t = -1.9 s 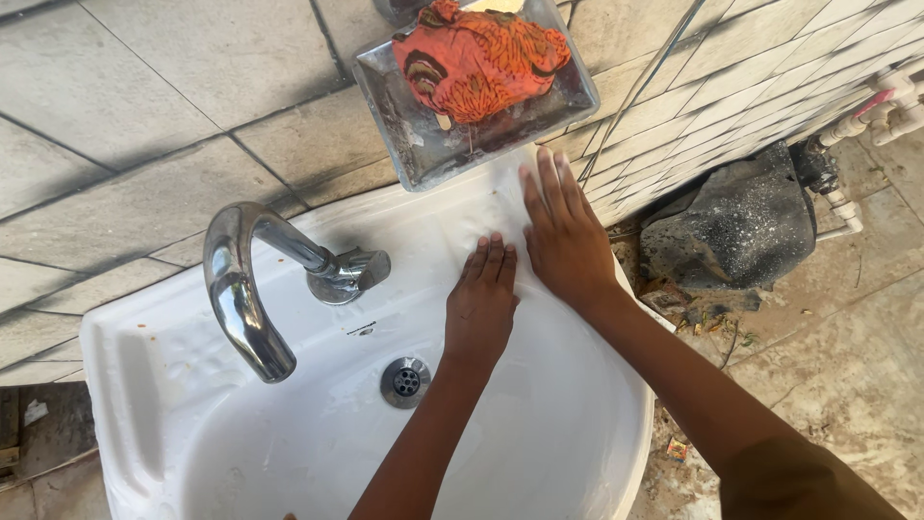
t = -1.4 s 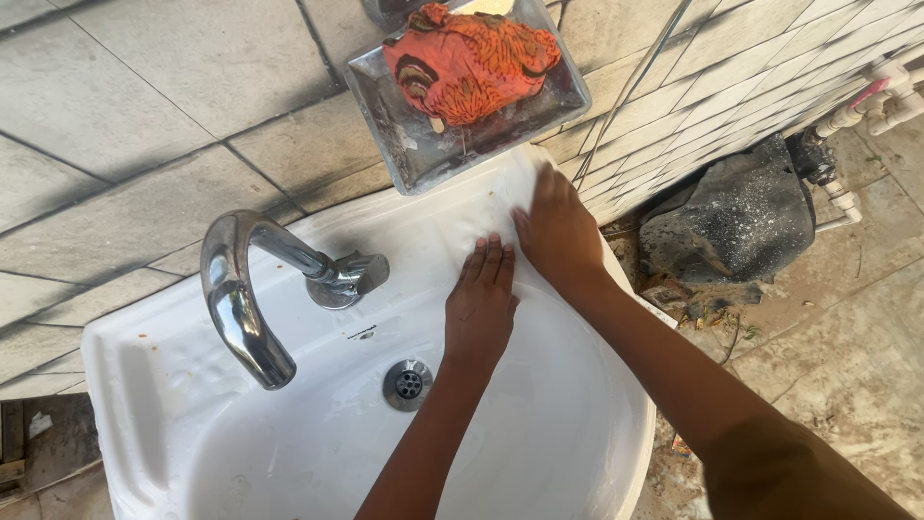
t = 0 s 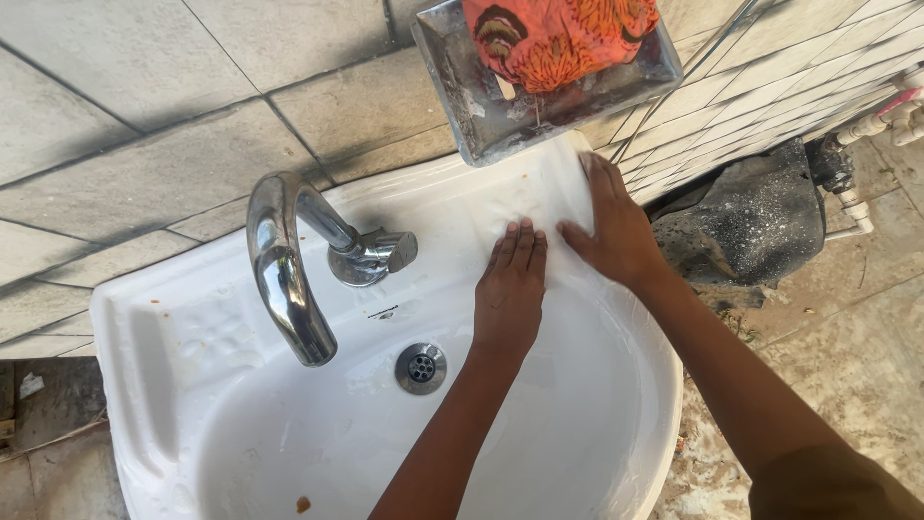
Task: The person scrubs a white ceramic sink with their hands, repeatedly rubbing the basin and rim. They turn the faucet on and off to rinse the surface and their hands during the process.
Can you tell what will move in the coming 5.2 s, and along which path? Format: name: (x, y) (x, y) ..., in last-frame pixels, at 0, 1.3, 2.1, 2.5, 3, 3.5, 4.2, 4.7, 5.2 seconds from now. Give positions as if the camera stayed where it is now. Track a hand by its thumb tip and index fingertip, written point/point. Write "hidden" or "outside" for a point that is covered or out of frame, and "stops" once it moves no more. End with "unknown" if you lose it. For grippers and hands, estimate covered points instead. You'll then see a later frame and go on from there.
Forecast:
left hand: (534, 275)/(536, 231) (370, 413)/(363, 377) (250, 513)/(256, 493) (249, 504)/(225, 479) (232, 512)/(225, 484) outside/(226, 486) outside/(229, 490) outside/(233, 486) outside/(230, 485)
right hand: (562, 225)/(593, 154) (520, 327)/(487, 293) (541, 314)/(517, 303) (542, 382)/(521, 376) (499, 424)/(484, 406) (330, 490)/(332, 438) outside/(297, 503) (397, 504)/(372, 452) (370, 478)/(350, 428)

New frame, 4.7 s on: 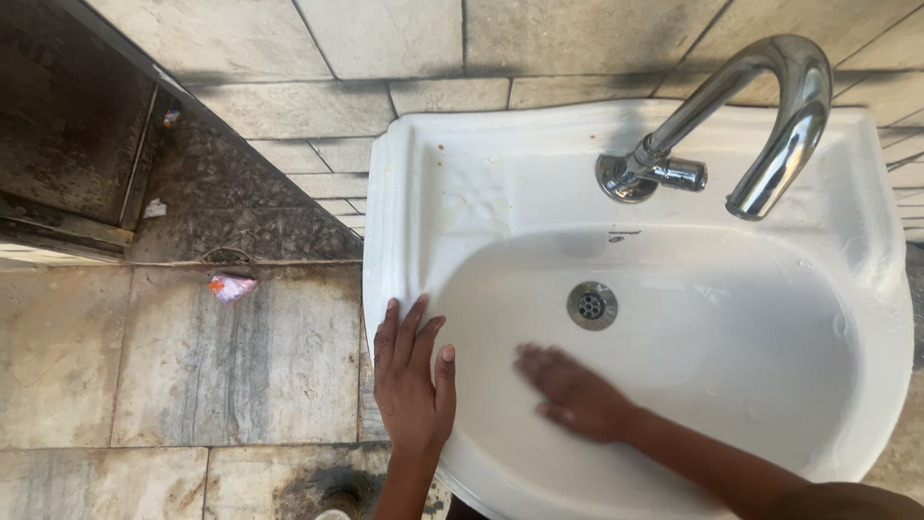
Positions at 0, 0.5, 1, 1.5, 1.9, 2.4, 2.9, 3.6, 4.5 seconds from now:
left hand: (445, 345)/(440, 324) (447, 344)/(438, 321) (449, 340)/(440, 320) (452, 338)/(441, 318) (452, 334)/(439, 314) (507, 344)/(486, 323) (568, 417)/(543, 402) (601, 390)/(558, 381) (561, 375)/(527, 353)
right hand: (532, 409)/(516, 357) (521, 375)/(510, 327) (559, 362)/(557, 310) (534, 351)/(533, 300) (560, 392)/(548, 342) (616, 388)/(611, 336) (639, 390)/(644, 336) (703, 396)/(684, 343) (506, 451)/(496, 406)

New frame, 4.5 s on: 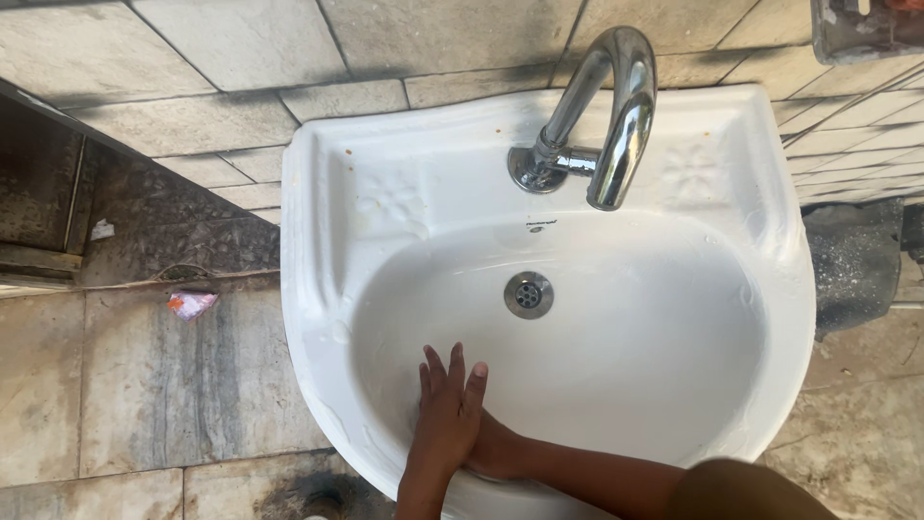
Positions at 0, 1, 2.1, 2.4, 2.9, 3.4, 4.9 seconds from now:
left hand: (484, 369)/(459, 349) (441, 366)/(456, 348) (401, 370)/(406, 349) (390, 371)/(391, 349) (386, 379)/(383, 350) (377, 380)/(385, 352) (390, 379)/(391, 353)
right hand: (443, 449)/(437, 404) (572, 338)/(585, 291) (559, 341)/(555, 296) (497, 346)/(515, 301) (467, 367)/(461, 320) (446, 333)/(452, 287) (438, 382)/(434, 330)

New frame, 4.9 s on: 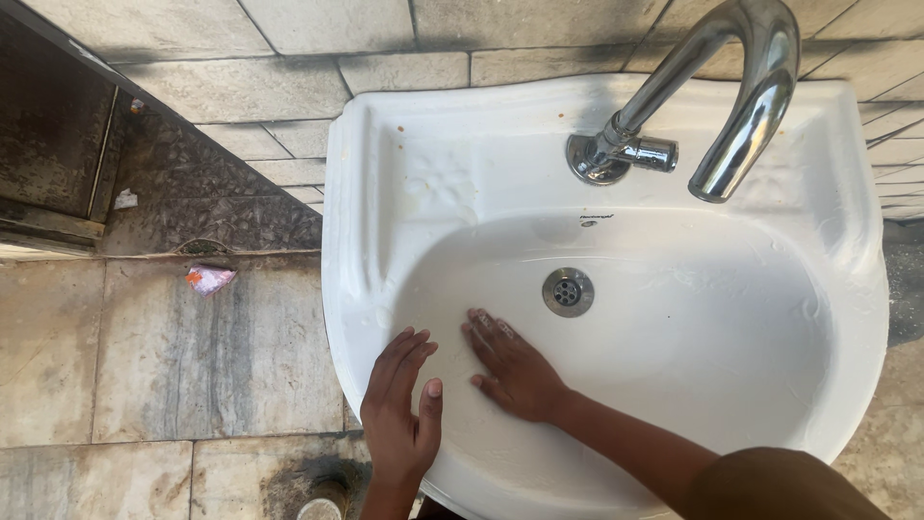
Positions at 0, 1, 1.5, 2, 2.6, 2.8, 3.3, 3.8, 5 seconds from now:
left hand: (433, 371)/(431, 344) (436, 374)/(434, 343) (433, 376)/(434, 347) (438, 374)/(437, 348) (555, 429)/(532, 383) (579, 433)/(554, 385) (579, 428)/(554, 381) (437, 245)/(411, 201) (406, 225)/(397, 203)
right hand: (472, 375)/(468, 321) (458, 378)/(459, 323) (496, 342)/(500, 292) (589, 384)/(571, 336) (695, 375)/(681, 324) (681, 401)/(670, 348) (662, 390)/(639, 341) (441, 328)/(462, 287) (491, 215)/(512, 195)

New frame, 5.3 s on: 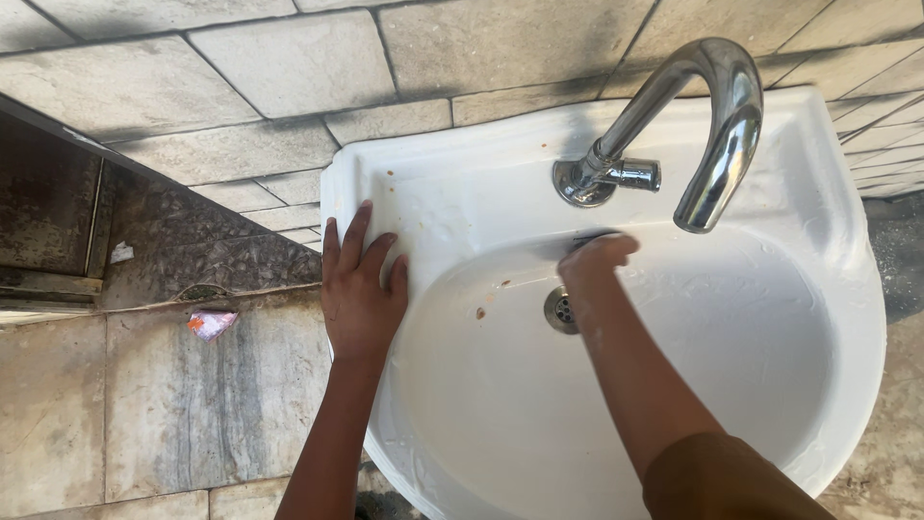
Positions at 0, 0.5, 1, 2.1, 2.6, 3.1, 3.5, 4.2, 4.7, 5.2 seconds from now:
left hand: (400, 263)/(391, 243) (401, 257)/(384, 236) (383, 252)/(377, 229) (530, 243)/(526, 182) (535, 243)/(526, 178) (547, 242)/(524, 178) (557, 245)/(531, 174) (559, 246)/(530, 176) (563, 246)/(536, 178) (564, 248)/(540, 178)
right hand: (587, 229)/(613, 227) (462, 284)/(489, 286) (653, 228)/(624, 218) (716, 196)/(697, 206) (710, 194)/(691, 205) (673, 243)/(647, 250) (628, 266)/(617, 257) (704, 304)/(677, 261) (669, 188)/(699, 145) (597, 220)/(637, 170)

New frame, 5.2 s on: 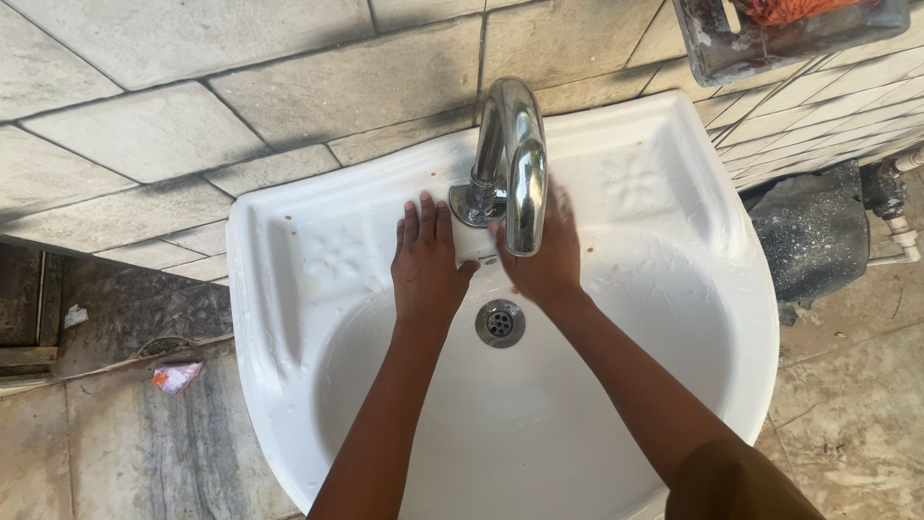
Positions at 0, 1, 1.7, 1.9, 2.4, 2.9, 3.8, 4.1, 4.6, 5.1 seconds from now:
left hand: (476, 264)/(440, 200) (483, 255)/(481, 236) (486, 257)/(498, 213) (479, 266)/(482, 227) (473, 274)/(474, 242) (476, 264)/(477, 227) stops
right hand: (506, 232)/(536, 180) (518, 223)/(546, 175) (557, 192)/(595, 147) (524, 247)/(535, 201) (590, 224)/(629, 179) (588, 204)/(628, 165) (601, 302)/(567, 265) (622, 234)/(577, 223) (634, 216)/(632, 176) (631, 185)/(626, 154)

